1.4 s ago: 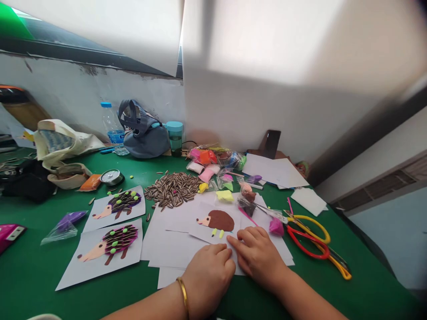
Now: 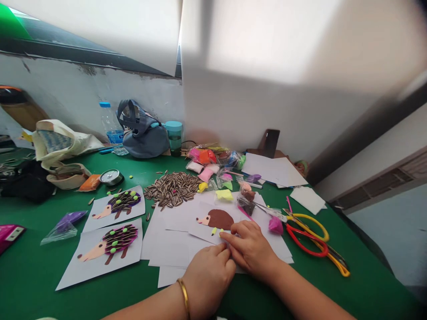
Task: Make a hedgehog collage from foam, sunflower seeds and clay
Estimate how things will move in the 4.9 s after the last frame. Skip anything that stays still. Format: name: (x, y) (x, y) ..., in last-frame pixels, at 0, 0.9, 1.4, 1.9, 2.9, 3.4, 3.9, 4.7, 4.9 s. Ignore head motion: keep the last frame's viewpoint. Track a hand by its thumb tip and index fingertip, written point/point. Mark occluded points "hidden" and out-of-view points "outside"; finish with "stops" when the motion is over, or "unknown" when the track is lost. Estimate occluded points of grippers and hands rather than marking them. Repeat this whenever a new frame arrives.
left hand: (232, 268)/(231, 270) (231, 268)/(230, 271) (230, 268)/(229, 272) (230, 261)/(231, 264) (224, 231)/(222, 242) (221, 229)/(219, 240) (232, 264)/(231, 272) stops
right hand: (232, 244)/(221, 236) (233, 245)/(221, 237) (233, 243)/(221, 235) (241, 238)/(228, 229) (226, 237)/(222, 232) (234, 233)/(232, 236) (235, 245)/(227, 239) (236, 250)/(228, 241) (235, 251)/(227, 240)

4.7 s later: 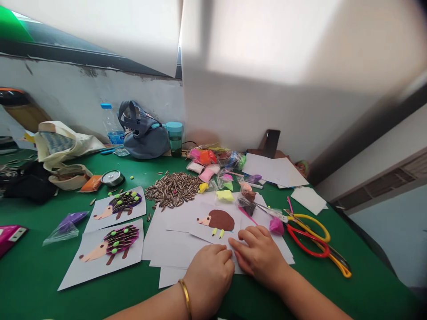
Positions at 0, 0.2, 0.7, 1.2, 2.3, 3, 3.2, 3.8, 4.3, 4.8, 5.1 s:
right hand: (237, 250)/(228, 242) (236, 251)/(227, 241) (236, 252)/(228, 243) (238, 248)/(230, 238) (235, 250)/(228, 241) (240, 242)/(229, 237) (240, 240)/(229, 237) (240, 240)/(232, 239) (233, 239)/(232, 243) (233, 238)/(232, 242) (225, 234)/(225, 238)

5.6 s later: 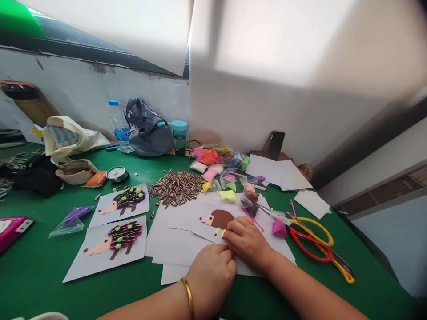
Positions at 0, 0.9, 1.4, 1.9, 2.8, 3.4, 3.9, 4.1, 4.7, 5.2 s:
small bag of black clay: (249, 205) (249, 205) (249, 205) (249, 205) (249, 205) (249, 205) (249, 205) (249, 205) (251, 204) (230, 221)
left hand: (234, 269)/(228, 274) (233, 268)/(229, 273) (233, 266)/(230, 273) (232, 266)/(229, 273) (235, 265)/(230, 272) (233, 267)/(229, 273) (235, 256)/(234, 261) (227, 235)/(226, 236) (214, 216)/(214, 216) (217, 221)/(215, 220)
right hand: (226, 235)/(228, 239) (231, 242)/(224, 239) (234, 242)/(225, 239) (232, 241)/(222, 241) (236, 239)/(224, 237) (228, 239)/(218, 236) (247, 224)/(236, 212) (250, 219)/(240, 209) (254, 203)/(252, 197) (234, 222)/(227, 215)

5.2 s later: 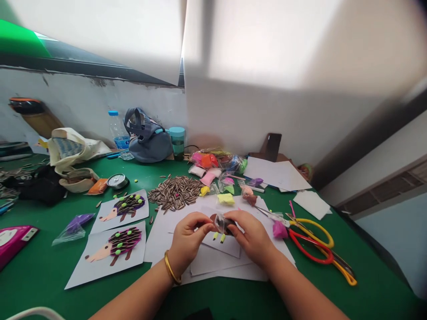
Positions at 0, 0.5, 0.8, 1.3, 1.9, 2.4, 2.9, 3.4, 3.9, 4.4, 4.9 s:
small bag of black clay: (225, 225) (226, 231) (228, 231) (231, 234) (250, 212) (254, 205) hidden hidden hidden hidden hidden
left hand: (213, 225)/(212, 224) (213, 227)/(221, 222) (220, 235)/(227, 223) (219, 236)/(224, 228) (201, 213)/(206, 208) (198, 220)/(211, 211) (197, 222)/(208, 216) (207, 245)/(212, 213) (207, 248)/(211, 213) (205, 232)/(206, 210) (198, 193)/(192, 187)
right hand: (231, 225)/(224, 219) (228, 229)/(222, 228) (231, 226)/(225, 230) (226, 244)/(218, 227) (249, 210)/(243, 213) (255, 220)/(244, 207) (245, 221)/(234, 218) (241, 217)/(236, 218) (238, 218)/(234, 218) stops

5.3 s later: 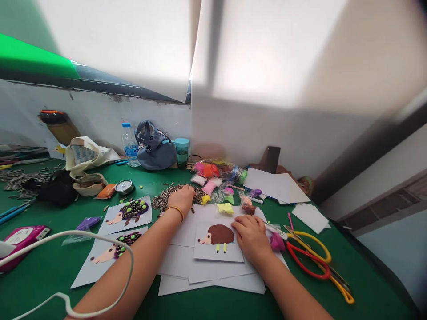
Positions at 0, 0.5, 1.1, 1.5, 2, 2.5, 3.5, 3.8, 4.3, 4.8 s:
handful of sunflower seeds: (189, 195) (184, 193) (202, 223) (206, 235) (189, 222) (192, 225) hidden hidden hidden hidden
single sunflower seed: hidden hidden hidden (217, 224) (215, 221) (221, 222) (226, 220) stops
left hand: (194, 193)/(193, 195) (180, 183)/(187, 186) (205, 210)/(208, 218) (214, 215)/(213, 229) (193, 208)/(194, 215) (197, 210)/(198, 217) (200, 212)/(201, 213) (199, 220)/(203, 219) (199, 225)/(202, 228) (200, 224)/(201, 228)
right hand: (240, 229)/(231, 226) (238, 230)/(229, 229) (231, 227)/(223, 223) (220, 224)/(218, 222) (220, 223)/(215, 221) (227, 224)/(220, 223) (231, 220)/(224, 219) stops

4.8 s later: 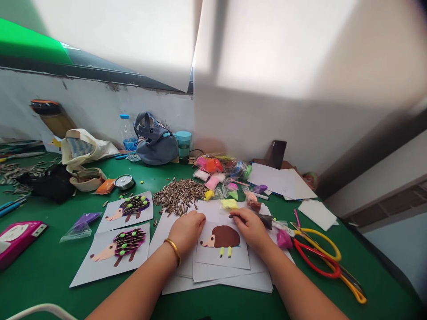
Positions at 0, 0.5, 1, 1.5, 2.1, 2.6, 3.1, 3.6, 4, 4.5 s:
single sunflower seed: (231, 217) (233, 218) (229, 220) (214, 232) stops
right hand: (236, 217)/(229, 215) (238, 218)/(232, 216) (234, 221)/(227, 219) (219, 230)/(215, 231) (219, 231)/(216, 232) (217, 230)/(216, 232) (219, 230)/(215, 232) (219, 230)/(216, 233) (219, 230)/(215, 233) (216, 232)/(216, 234)

